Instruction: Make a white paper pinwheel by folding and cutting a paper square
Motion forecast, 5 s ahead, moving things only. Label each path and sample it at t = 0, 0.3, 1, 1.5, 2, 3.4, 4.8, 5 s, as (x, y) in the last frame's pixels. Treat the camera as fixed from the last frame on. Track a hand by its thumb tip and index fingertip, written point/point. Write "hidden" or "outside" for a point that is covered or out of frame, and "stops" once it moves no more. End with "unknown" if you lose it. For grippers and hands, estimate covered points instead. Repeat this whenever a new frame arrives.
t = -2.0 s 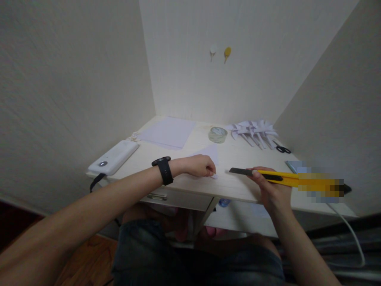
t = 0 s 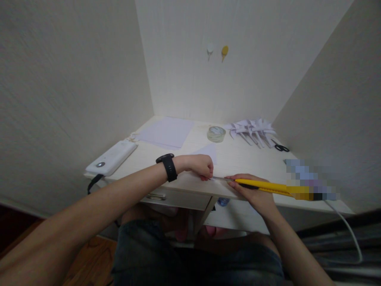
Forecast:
yellow utility knife: (269, 187) (267, 185) (267, 184) (267, 184) (271, 202) (283, 175) (251, 151) (247, 155)
left hand: (209, 178)/(209, 180) (209, 177)/(210, 180) (208, 178)/(209, 180) (208, 178)/(209, 180) (207, 175)/(209, 180) (195, 162)/(201, 161) (217, 159)/(213, 154) (217, 160)/(213, 150)
right hand: (229, 182)/(228, 180) (228, 180)/(227, 179) (228, 179)/(228, 180) (228, 180)/(228, 180) (229, 182)/(227, 182) (274, 165)/(261, 169) (247, 152)/(247, 143) (249, 157)/(244, 146)

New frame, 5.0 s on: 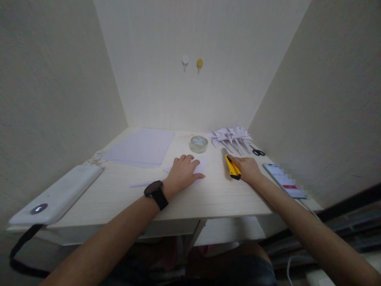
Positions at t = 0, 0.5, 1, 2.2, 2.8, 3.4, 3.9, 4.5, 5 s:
folded white paper square: (193, 168) (194, 170) (187, 160) (179, 149) (193, 174) (208, 167) (209, 157) (202, 171) (193, 148)
narrow white paper strip: (145, 184) (145, 184) (145, 184) (189, 160) hidden hidden (186, 170) stops
left hand: (203, 176)/(198, 165) (195, 160)/(196, 155) (188, 146)/(184, 148) (171, 137)/(169, 140) (196, 162)/(192, 163) (193, 167)/(191, 167) (179, 154)/(179, 154) (198, 169)/(191, 172) (187, 148)/(186, 153)
right hand: (234, 168)/(228, 156) (235, 168)/(227, 159) (238, 169)/(227, 162) (197, 161)/(195, 161) (206, 147)/(202, 153) (217, 147)/(221, 148) (224, 145)/(227, 149) (212, 148)/(213, 151) (201, 152)/(202, 156)

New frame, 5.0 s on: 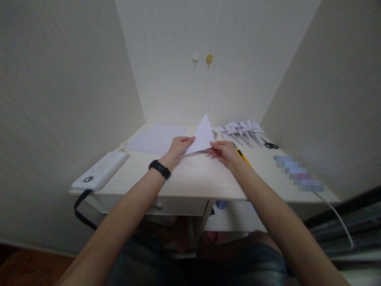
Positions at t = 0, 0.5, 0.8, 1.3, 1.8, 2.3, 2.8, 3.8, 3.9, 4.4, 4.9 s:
folded white paper square: (202, 137) (202, 136) (203, 136) (204, 138) (205, 138) (209, 140) (204, 137) (200, 146) (202, 148) (208, 140) (210, 134)
left hand: (196, 138)/(196, 143) (206, 153)/(196, 128) (204, 153)/(198, 128) (203, 153)/(201, 133) (207, 154)/(202, 135) (205, 146)/(205, 137) (198, 142)/(198, 138) (190, 139)/(188, 123) (190, 141)/(193, 135) (193, 140)/(194, 139) (191, 136)/(189, 137)
right hand: (210, 141)/(211, 145) (207, 144)/(210, 148) (207, 143)/(210, 149) (209, 143)/(212, 148) (210, 141)/(216, 148) (214, 139)/(216, 145) (212, 143)/(217, 136) (216, 152)/(212, 145) (217, 151)/(214, 144) (226, 142)/(227, 139) (228, 135)/(230, 136)

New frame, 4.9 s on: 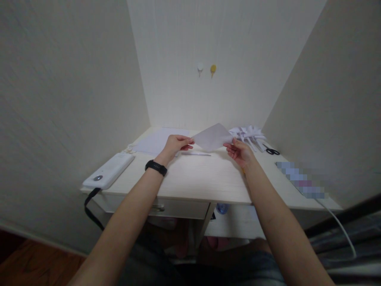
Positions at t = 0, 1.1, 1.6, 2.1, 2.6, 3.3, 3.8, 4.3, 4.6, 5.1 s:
folded white paper square: (213, 138) (201, 151) (201, 145) (211, 148) (215, 145) (210, 151) (211, 150) (211, 151) (210, 152) (207, 149)
left hand: (195, 140)/(193, 141) (201, 145)/(201, 143) (199, 139)/(194, 144) (205, 142)/(198, 138) (205, 144)/(203, 143) (205, 145)/(203, 137) (210, 134)/(209, 128) (210, 136)/(208, 129) (210, 135)/(213, 131) (209, 133)/(212, 130)
right hand: (231, 140)/(232, 141) (219, 147)/(223, 148) (217, 143)/(219, 141) (211, 143)/(219, 139) (209, 133)/(211, 135) (209, 129)/(211, 134) (209, 130)/(208, 130) (210, 129)/(211, 128) (211, 128)/(212, 126) (211, 125)/(213, 125)

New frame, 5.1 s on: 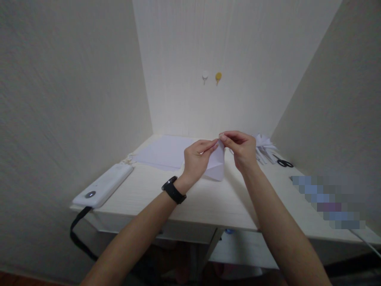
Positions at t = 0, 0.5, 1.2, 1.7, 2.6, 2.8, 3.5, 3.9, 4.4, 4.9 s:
left hand: (217, 145)/(221, 141) (212, 144)/(212, 139) (207, 142)/(205, 137) (207, 142)/(207, 138) (209, 144)/(214, 139) (209, 144)/(214, 139) (211, 146)/(216, 142) (212, 146)/(215, 142) (213, 148)/(211, 144) (213, 148)/(212, 146)
right hand: (220, 137)/(221, 136) (212, 136)/(213, 135) (210, 158)/(208, 151) (208, 148)/(208, 142) (214, 132)/(217, 132) (214, 132)/(217, 132) (216, 132)/(220, 132) (214, 132)/(218, 133) (212, 137)/(215, 138) (212, 139)/(215, 141)

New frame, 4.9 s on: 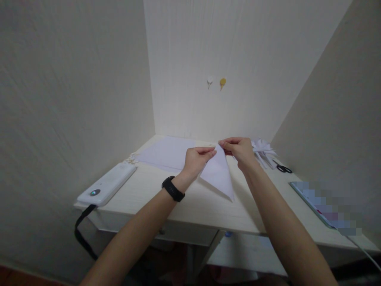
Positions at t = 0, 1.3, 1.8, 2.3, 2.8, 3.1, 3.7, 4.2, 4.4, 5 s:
folded white paper square: (218, 172) (222, 173) (223, 175) (220, 172) (219, 170) (219, 168) (220, 166) (219, 165) (214, 170) (206, 170)
left hand: (217, 152)/(215, 150) (218, 158)/(217, 157) (220, 160)/(218, 159) (216, 158)/(214, 157) (215, 157)/(212, 155) (215, 155)/(213, 155) (216, 158)/(213, 160) (216, 159)/(213, 159) (218, 160)/(214, 163) (211, 158)/(207, 158)
right hand: (217, 143)/(219, 144) (221, 146)/(224, 152) (222, 145)/(224, 148) (219, 155)/(222, 162) (219, 164)/(223, 169) (221, 165)/(225, 168) (223, 165)/(227, 168) (223, 166)/(225, 168) (220, 169)/(222, 171) (217, 178)/(222, 185)

